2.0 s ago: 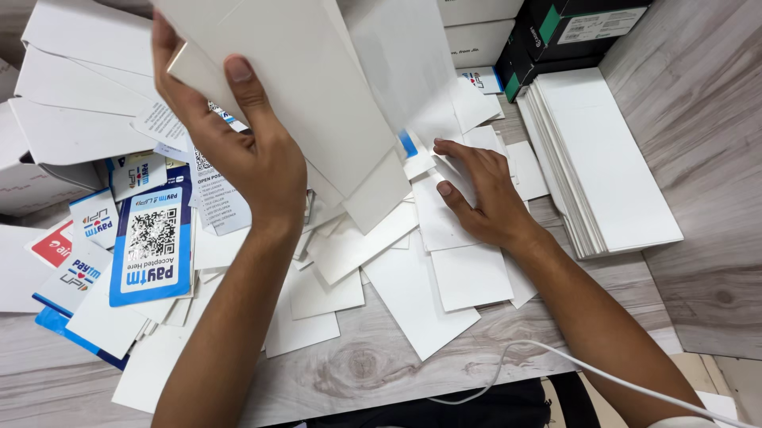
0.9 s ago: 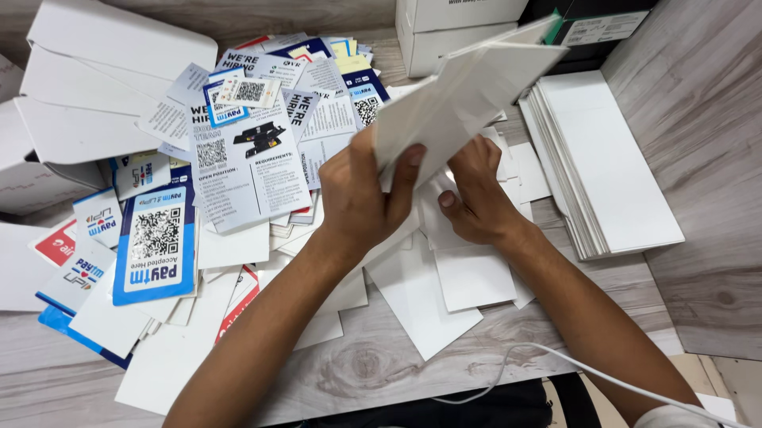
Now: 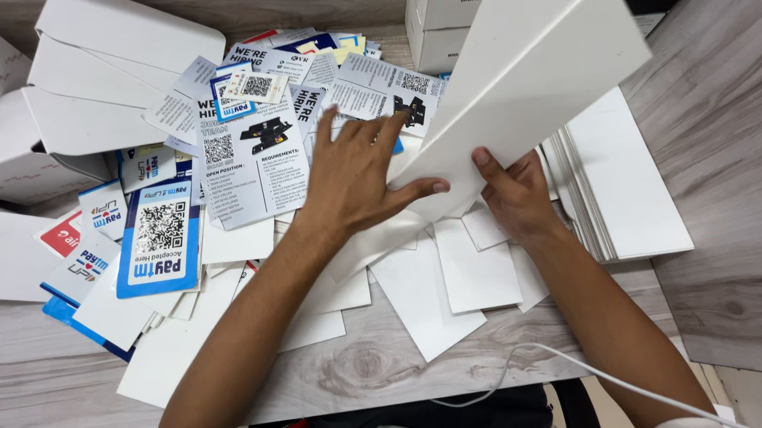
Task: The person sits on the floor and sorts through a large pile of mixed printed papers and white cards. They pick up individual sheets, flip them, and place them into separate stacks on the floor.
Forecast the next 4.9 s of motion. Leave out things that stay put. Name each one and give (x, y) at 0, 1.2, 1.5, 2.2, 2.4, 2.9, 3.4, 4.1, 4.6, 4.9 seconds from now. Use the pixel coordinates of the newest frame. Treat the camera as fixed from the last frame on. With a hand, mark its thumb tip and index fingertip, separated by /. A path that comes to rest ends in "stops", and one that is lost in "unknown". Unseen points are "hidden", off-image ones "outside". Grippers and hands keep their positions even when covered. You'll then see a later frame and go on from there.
first bunch of long white cards: (512, 101) (383, 139) (395, 145) (402, 146) (405, 149) (403, 158) (412, 152) (404, 154) (393, 179) (587, 137)
left hand: (448, 192)/(401, 114) (415, 193)/(431, 160) (422, 194)/(432, 182) (427, 201)/(436, 188) (424, 200)/(432, 197) (427, 204)/(441, 178) (434, 209)/(451, 163) (438, 208)/(450, 158) (451, 214)/(440, 167) (455, 225)/(470, 197)
right hand: (481, 153)/(469, 141) (412, 235)/(422, 168) (426, 215)/(442, 152) (452, 211)/(468, 144) (449, 224)/(464, 151) (537, 201)/(591, 142) (611, 210)/(620, 192) (514, 225)/(537, 164) (448, 264)/(452, 194) (574, 226)/(622, 184)

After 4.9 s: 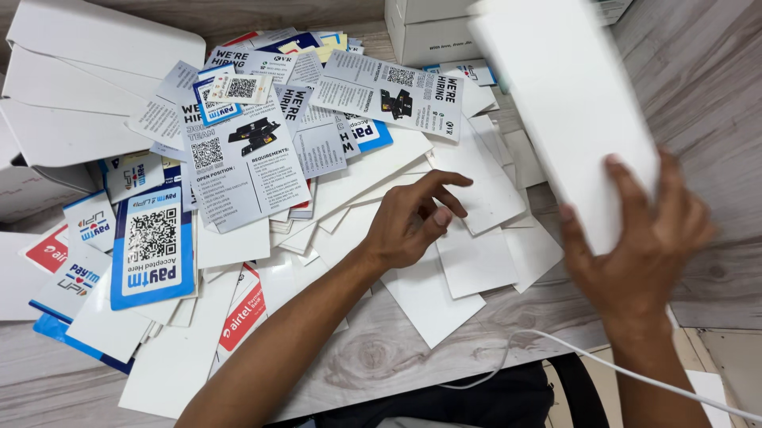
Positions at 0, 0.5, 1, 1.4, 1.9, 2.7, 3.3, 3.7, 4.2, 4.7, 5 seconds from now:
first bunch of long white cards: (571, 119) (601, 139) (616, 140) stops
second bunch of long white cards: (479, 190) (479, 190) (479, 190) (483, 195) (476, 224) (329, 118) (416, 127) (422, 131) (407, 142) (465, 106) (512, 127)
left hand: (447, 215)/(460, 186) (473, 219)/(470, 200) (465, 212)/(458, 197) (458, 237)/(454, 197) (429, 238)/(451, 180) (394, 125)/(388, 128) (442, 140)/(441, 138) (468, 172)/(452, 150) (423, 143)/(411, 127) (471, 191)/(364, 115) (465, 188)/(415, 112)
right hand: (563, 208)/(607, 164) (594, 196)/(611, 174) (521, 168)/(526, 143) (493, 153)/(491, 134) (508, 155)/(495, 162) (505, 165)/(518, 119) (486, 169)/(542, 110) (476, 188)/(528, 124) (470, 200)/(483, 160) (506, 204)/(552, 158) (497, 199)/(529, 161)

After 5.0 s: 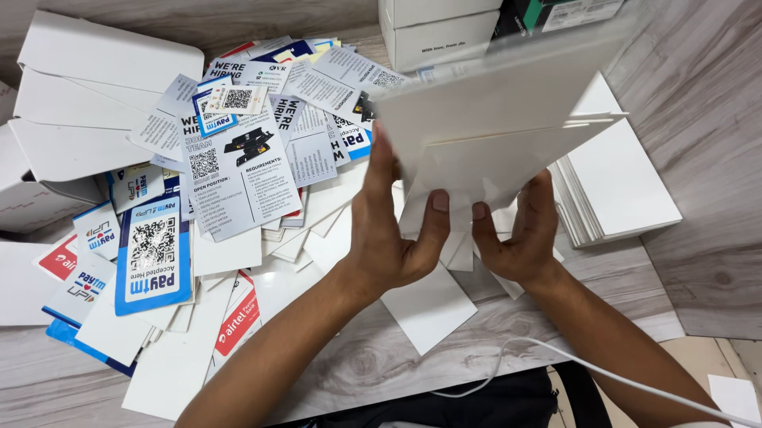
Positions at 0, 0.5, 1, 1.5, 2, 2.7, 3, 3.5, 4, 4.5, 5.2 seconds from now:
second bunch of long white cards: (482, 137) (470, 132) (405, 161) (410, 177) (425, 179) (426, 192) (429, 190) (420, 186) (400, 175) (408, 161) (416, 168)
left hand: (437, 198)/(375, 127) (454, 213)/(460, 194) (425, 196)/(440, 191) (435, 200)/(438, 185) (431, 216)/(436, 203) (437, 221)/(444, 209) (437, 222)/(441, 211) (433, 218)/(442, 216) (441, 203)/(443, 201) (421, 209)/(436, 207) (433, 209)/(441, 205)
right hand: (480, 207)/(507, 169) (460, 208)/(470, 166) (415, 235)/(432, 174) (430, 230)/(442, 170) (445, 215)/(455, 162) (571, 190)/(586, 154) (596, 203)/(588, 187) (541, 183)/(555, 165) (422, 236)/(430, 156) (430, 232)/(450, 157) (495, 197)/(511, 136)

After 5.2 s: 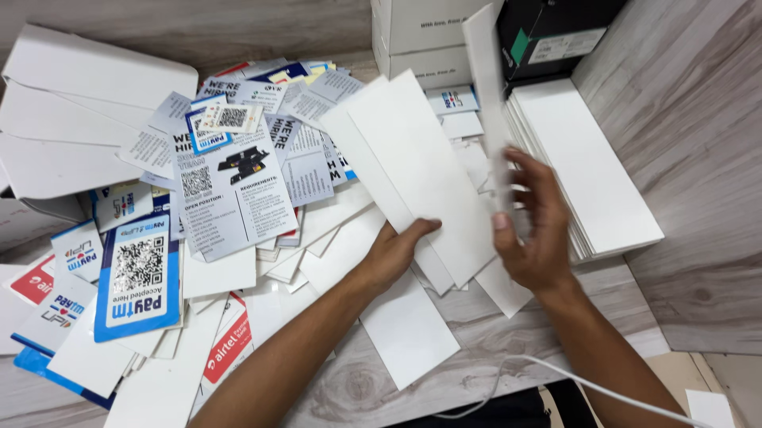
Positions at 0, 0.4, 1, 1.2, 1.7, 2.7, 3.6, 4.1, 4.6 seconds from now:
second bunch of long white cards: (417, 181) (427, 183) (428, 186) (427, 186) (399, 205) (400, 194) (571, 165) (588, 160) (588, 160)
left hand: (434, 222)/(440, 218) (437, 220)/(441, 216) (437, 226)/(439, 223) (429, 226)/(433, 224) (415, 227)/(426, 173) (429, 220)/(437, 177) (440, 219)/(467, 209) (461, 264)/(467, 250) (411, 355)/(431, 278)
right hand: (500, 211)/(515, 152) (587, 214)/(606, 188) (561, 213)/(566, 194) (556, 199)/(570, 187) (459, 279)/(467, 223) (425, 272)/(434, 216) (557, 197)/(577, 186) (432, 208)/(445, 164) (440, 185)/(454, 141)

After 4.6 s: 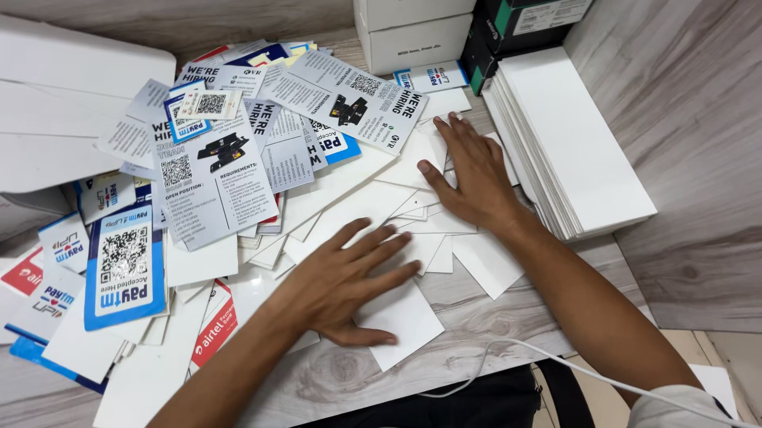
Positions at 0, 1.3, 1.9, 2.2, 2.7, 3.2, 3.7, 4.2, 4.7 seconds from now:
third bunch of long white cards: (375, 184) (367, 178) (363, 182) (365, 179) (365, 172) (355, 181) (373, 207) (222, 122) (272, 115)
"We're hiring" flyer: (343, 101) (343, 101) (343, 101) (343, 101) (343, 101) (343, 101) (341, 56) hidden hidden
left hand: (396, 339)/(414, 263) (353, 221)/(333, 185) (328, 220)/(326, 177) (325, 201)/(339, 171) (317, 199)/(319, 177) (307, 189)/(309, 161) (334, 202)/(326, 158) (200, 158)/(176, 160) (276, 139)/(284, 162)
right hand: (423, 169)/(437, 123) (426, 172)/(427, 163) (415, 187)/(421, 153) (411, 197)/(415, 158) (430, 213)/(416, 159) (404, 202)/(403, 173) (408, 191)/(476, 111) (434, 175)/(460, 109) (405, 146)/(456, 51)

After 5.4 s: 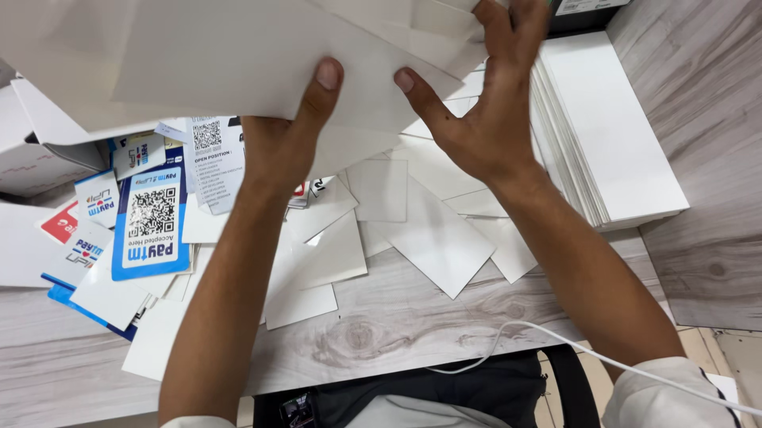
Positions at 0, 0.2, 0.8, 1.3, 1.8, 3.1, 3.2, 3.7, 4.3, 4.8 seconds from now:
third bunch of long white cards: (298, 65) (330, 66) (349, 70) (400, 71) (418, 73) (422, 156) (419, 150) (406, 152) (397, 97) (393, 96)
left hand: (335, 59)/(332, 55) (377, 70)/(359, 43) (305, 18)/(297, 1) (269, 18)/outside (301, 56)/(286, 31) (396, 181)/(382, 150) (393, 173)/(367, 119) (356, 180)/(314, 153) (344, 111)/(302, 80) (333, 110)/(297, 71)
right hand: (401, 71)/(466, 1) (393, 75)/outside (377, 120)/(383, 82) (411, 105)/(422, 60) (446, 85)/(463, 43) (485, 115)/(494, 95) (488, 113)/(492, 99) (495, 111)/(483, 118) (488, 64)/(491, 55) (470, 69)/(464, 74)

